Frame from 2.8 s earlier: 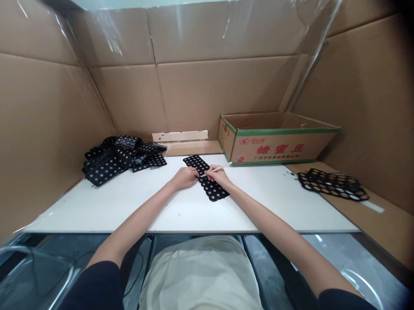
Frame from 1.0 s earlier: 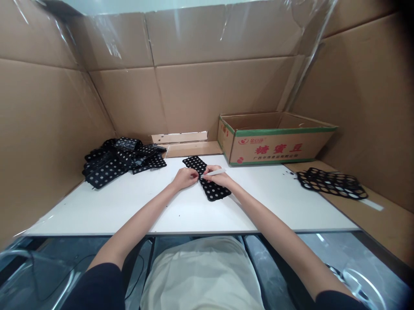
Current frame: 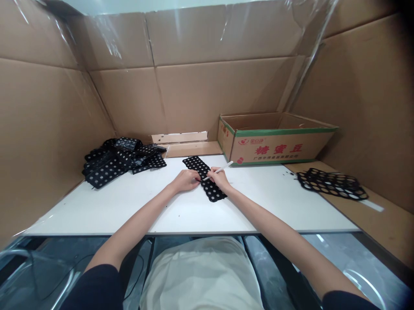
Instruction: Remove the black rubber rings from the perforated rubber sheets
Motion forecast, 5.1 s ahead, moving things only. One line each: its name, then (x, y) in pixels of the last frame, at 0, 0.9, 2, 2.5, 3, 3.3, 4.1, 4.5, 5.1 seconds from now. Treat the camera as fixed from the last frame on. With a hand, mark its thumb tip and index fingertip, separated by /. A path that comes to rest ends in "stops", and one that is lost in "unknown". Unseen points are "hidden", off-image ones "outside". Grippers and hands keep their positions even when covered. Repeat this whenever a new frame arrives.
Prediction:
white pen-shaped craft knife: (219, 170) (219, 173) (219, 176) (225, 169) (223, 173) (223, 174) (222, 176) stops
right hand: (208, 174)/(214, 177) (206, 176)/(212, 180) (208, 180)/(210, 180) (212, 175)/(219, 179) (211, 178)/(217, 181) (212, 178)/(216, 181) (211, 179)/(216, 182) (209, 180)/(214, 183) (207, 182)/(212, 183)

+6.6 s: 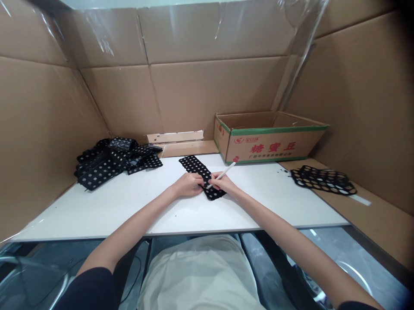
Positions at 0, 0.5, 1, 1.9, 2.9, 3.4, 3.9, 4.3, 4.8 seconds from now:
white pen-shaped craft knife: (223, 173) (223, 174) (222, 175) (223, 184) (224, 190) (232, 185) stops
left hand: (201, 188)/(203, 187) (201, 188)/(203, 188) (201, 189)/(202, 189) (203, 187)/(203, 189) (202, 187)/(203, 189) (203, 189)/(204, 189) (206, 192)/(209, 192) stops
right hand: (210, 181)/(217, 184) (209, 181)/(217, 184) (208, 181)/(216, 184) (208, 184)/(214, 189) (210, 191)/(211, 192) (215, 188)/(218, 190) (217, 189)/(224, 192) stops

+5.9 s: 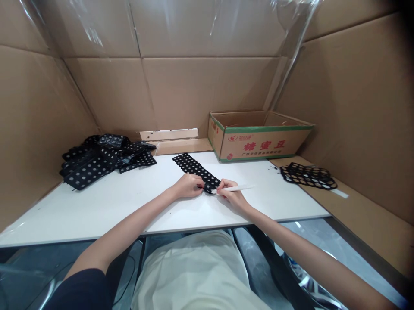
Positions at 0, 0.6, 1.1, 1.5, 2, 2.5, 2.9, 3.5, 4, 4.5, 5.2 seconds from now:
black perforated rubber sheet: (199, 171) (198, 171) (199, 171) (199, 171) (199, 171) (198, 170) (198, 171) (201, 189) (203, 200) stops
white pen-shaped craft knife: (233, 189) (230, 187) (230, 188) (230, 188) (230, 189) (232, 191) (235, 188) (218, 160) (210, 161) hidden hidden
left hand: (202, 189)/(203, 189) (205, 193)/(207, 194) (205, 193)/(207, 194) (206, 192)/(207, 194) (206, 192)/(208, 194) (206, 191)/(208, 192) (205, 191)/(207, 192) (201, 212)/(204, 211) (190, 174)/(188, 164) (185, 162)/(185, 162) (191, 168)/(191, 164)
right hand: (218, 191)/(220, 193) (215, 190)/(222, 193) (214, 190)/(220, 194) (214, 190)/(219, 195) (213, 193)/(217, 195) (217, 194)/(218, 193) (221, 189)/(221, 191) (203, 163)/(204, 163) (211, 163)/(205, 161) (192, 163)/(189, 157) (191, 163)/(189, 160)

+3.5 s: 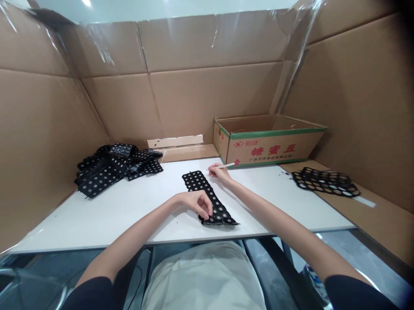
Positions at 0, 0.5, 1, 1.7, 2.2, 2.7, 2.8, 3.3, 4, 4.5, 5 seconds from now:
black perforated rubber sheet: (208, 197) (210, 209) (210, 206) (209, 207) (210, 207) (210, 207) (211, 208) (210, 208) (211, 208) stops
left hand: (208, 221)/(212, 220) (197, 181)/(194, 171) (191, 169)/(191, 169) (197, 175)/(198, 171) (200, 178)/(198, 173) (201, 178)/(200, 173) (202, 178)/(201, 175) (201, 179)/(200, 173) (201, 178)/(199, 183) (202, 185)/(203, 187) (201, 188)/(204, 190)
right hand: (210, 170)/(210, 170) (217, 169)/(212, 167) (198, 170)/(196, 164) (198, 170)/(195, 167) (198, 174)/(196, 168) (198, 169)/(197, 170) (199, 168)/(197, 171) (199, 174)/(198, 170) (200, 165)/(200, 172) (202, 164)/(203, 174) (204, 164)/(204, 173)

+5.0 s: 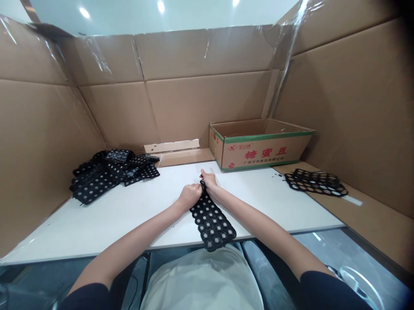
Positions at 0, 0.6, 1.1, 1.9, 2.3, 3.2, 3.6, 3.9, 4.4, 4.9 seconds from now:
left hand: (197, 191)/(200, 193) (195, 182)/(195, 177) (195, 182)/(194, 184) (195, 181)/(195, 181) (196, 183)/(195, 180) (198, 182)/(196, 185) (199, 185)/(199, 186) (201, 187)/(199, 188) (200, 186)/(200, 182) (196, 182)/(196, 178)
right hand: (200, 167)/(200, 177) (192, 174)/(192, 168) (192, 177)/(191, 180) (191, 175)/(190, 177) (189, 178)/(189, 177) (192, 170)/(197, 180) (197, 167)/(199, 178) (199, 167)/(201, 179) (196, 169)/(199, 180) (192, 173)/(190, 171)

